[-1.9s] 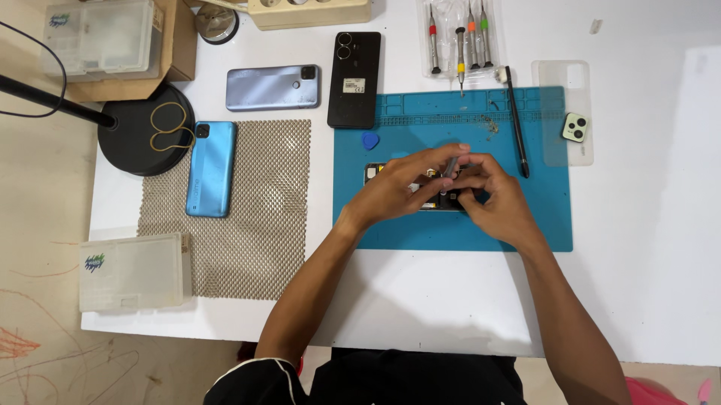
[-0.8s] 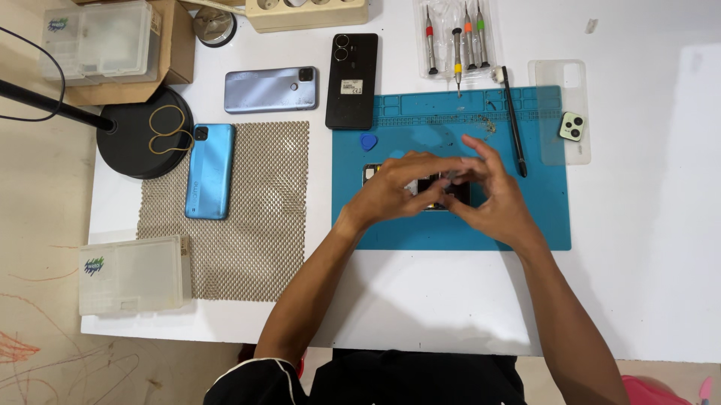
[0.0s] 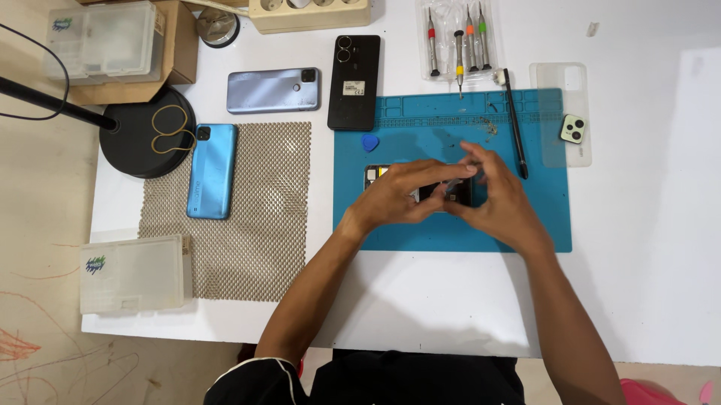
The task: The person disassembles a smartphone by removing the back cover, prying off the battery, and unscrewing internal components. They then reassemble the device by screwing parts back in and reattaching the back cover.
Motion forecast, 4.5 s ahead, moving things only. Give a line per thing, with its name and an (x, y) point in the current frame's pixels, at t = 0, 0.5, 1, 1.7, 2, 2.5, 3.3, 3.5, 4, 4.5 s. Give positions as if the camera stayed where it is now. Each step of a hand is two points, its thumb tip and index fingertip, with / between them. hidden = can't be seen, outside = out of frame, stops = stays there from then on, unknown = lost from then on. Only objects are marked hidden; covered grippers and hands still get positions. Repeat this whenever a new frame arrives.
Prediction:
silver precision screwdriver with blue band: (453, 185) (448, 182) (440, 178) (402, 154) (410, 162) (416, 167) (435, 183) (439, 187) (445, 195) (446, 198)
left hand: (454, 197)/(470, 168) (454, 201)/(468, 163) (441, 191)/(449, 156) (410, 164)/(386, 124) (415, 169)/(389, 129) (423, 178)/(397, 138) (437, 201)/(440, 164) (438, 206)/(447, 170) (443, 214)/(455, 183) (442, 208)/(455, 185)
right hand: (443, 211)/(463, 143) (444, 227)/(464, 147) (450, 204)/(461, 146) (460, 150)/(465, 148) (460, 178)/(466, 169) (446, 198)/(454, 169) (456, 207)/(450, 172) (459, 209)/(449, 174) (457, 211)/(450, 171) (444, 212)/(461, 151)

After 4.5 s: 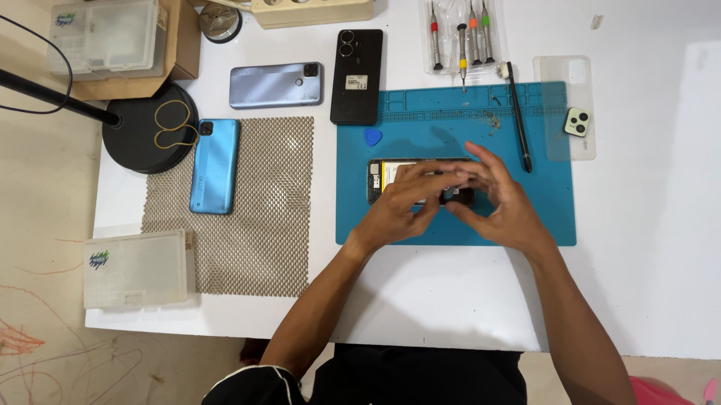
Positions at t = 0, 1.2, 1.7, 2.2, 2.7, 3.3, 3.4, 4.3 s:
silver precision screwdriver with blue band: (453, 191) (456, 194) (445, 181) (436, 169) (462, 146) (462, 145) (462, 145) (481, 148)
left hand: (449, 202)/(463, 178) (455, 209)/(470, 180) (455, 210)/(473, 182) (446, 186)/(434, 141) (469, 162)/(455, 113) (469, 163)/(457, 116) (471, 164)/(459, 116) (481, 165)/(493, 125)
right hand: (451, 207)/(468, 145) (457, 149)/(458, 143) (464, 148)/(475, 144) (480, 176)/(488, 157) (475, 180)/(486, 152) (476, 178)/(488, 150) (476, 179)/(489, 150) (495, 179)/(496, 147)

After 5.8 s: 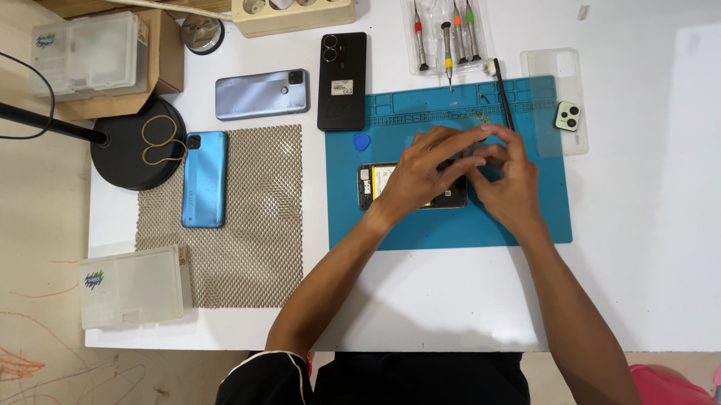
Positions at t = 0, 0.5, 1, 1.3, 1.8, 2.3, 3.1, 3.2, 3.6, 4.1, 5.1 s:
silver precision screwdriver with blue band: (469, 152) (467, 148) (469, 155) (468, 153) (473, 155) (404, 104) (402, 100) (405, 98) (437, 121) (449, 129) (468, 152)
left hand: (478, 169)/(486, 133) (476, 160)/(484, 128) (476, 166)/(486, 138) (474, 165)/(487, 136) (476, 166)/(487, 136) (413, 110)/(397, 73) (414, 106)/(394, 63) (415, 109)/(394, 63) (446, 130)/(427, 82) (456, 138)/(435, 90) (469, 175)/(478, 125)
right hand: (465, 166)/(485, 126) (460, 169)/(480, 115) (466, 167)/(495, 106) (466, 166)/(490, 112) (457, 187)/(487, 120) (439, 221)/(460, 135) (439, 143)/(447, 138) (453, 142)/(459, 137) (470, 171)/(480, 154) (475, 170)/(483, 149) (474, 195)/(473, 163)

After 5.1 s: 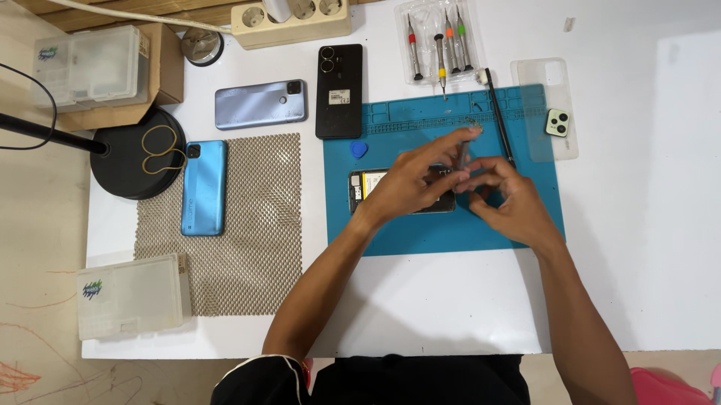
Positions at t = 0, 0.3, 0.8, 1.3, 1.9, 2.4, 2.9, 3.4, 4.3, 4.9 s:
silver precision screwdriver with blue band: (463, 156) (464, 173) (466, 181) (467, 184) (460, 180) (468, 186) (465, 182) (467, 184) (362, 161) (338, 180)
left hand: (465, 179)/(472, 130) (466, 193)/(481, 153) (464, 198)/(485, 162) (461, 200)/(486, 168) (461, 191)/(476, 167) (463, 197)/(477, 173) (466, 198)/(480, 172) (464, 200)/(481, 173) (373, 166)/(344, 134) (340, 172)/(330, 142)
right hand: (469, 199)/(468, 168) (473, 206)/(471, 165) (470, 203)/(471, 162) (468, 203)/(468, 163) (456, 200)/(466, 150) (452, 201)/(468, 150) (455, 205)/(466, 148) (456, 202)/(465, 151) (443, 143)/(444, 138) (439, 145)/(448, 141)

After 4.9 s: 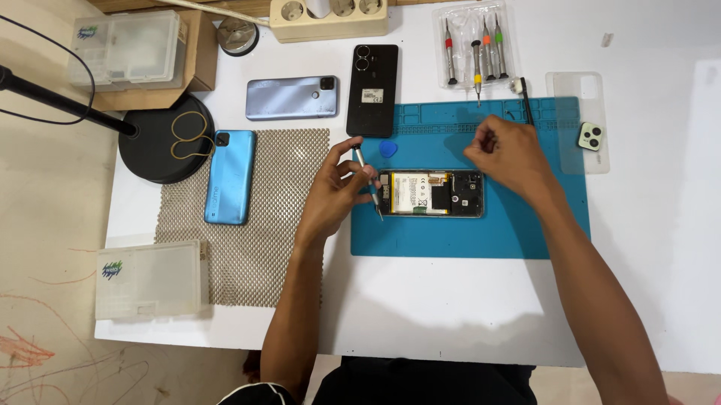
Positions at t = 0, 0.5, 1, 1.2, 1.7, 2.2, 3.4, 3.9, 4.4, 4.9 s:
silver precision screwdriver with blue band: (367, 180) (383, 178) (378, 162) (378, 162) (384, 165) (400, 170) (399, 175) (402, 174) (397, 167) (392, 166)
left hand: (371, 172)/(362, 141) (384, 170)/(372, 138) (383, 163)/(353, 133) (388, 167)/(359, 137) (392, 171)/(369, 142) (407, 184)/(399, 148) (405, 192)/(401, 161) (406, 192)/(401, 162) (405, 179)/(400, 150) (400, 178)/(396, 149)
right hand: (470, 151)/(479, 149) (474, 161)/(478, 151) (408, 193)/(411, 167) (408, 191)/(414, 164) (408, 190)/(414, 161) (406, 191)/(412, 162) (403, 192)/(405, 148) (392, 190)/(396, 138) (393, 187)/(399, 133) (392, 183)/(401, 138)

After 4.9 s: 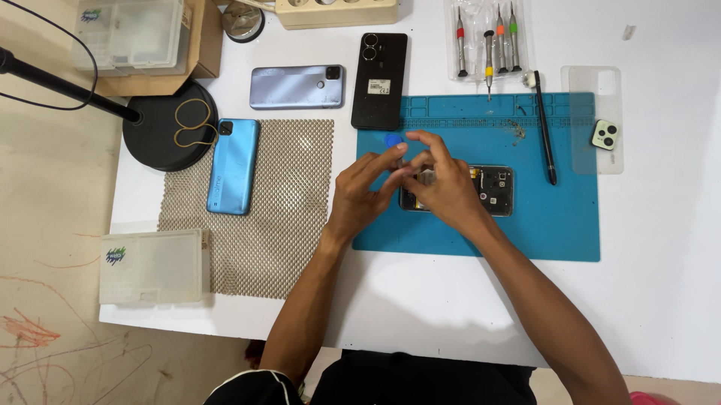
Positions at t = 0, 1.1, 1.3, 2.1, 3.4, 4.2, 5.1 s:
opened smartphone with exposed battery: (456, 190) (456, 190) (462, 185) (467, 187) (466, 189) (470, 200) (476, 189)
silver precision screwdriver with blue band: (400, 162) (383, 184) (383, 189) hidden hidden hidden hidden
pale green camera lens cover: (605, 135) (605, 135) (605, 135) (605, 135) (500, 152) (492, 163) (492, 149)
left hand: (407, 174)/(405, 145) (394, 178)/(387, 145) (395, 170)/(392, 141) (461, 209)/(452, 171) (458, 208)/(453, 165) (452, 218)/(458, 171) (461, 201)/(468, 158)
right hand: (399, 180)/(409, 133) (491, 231)/(492, 157) (504, 223)/(488, 156) (488, 171)/(501, 126) (502, 170)/(511, 138) (510, 175)/(493, 149) (493, 168)/(491, 137)

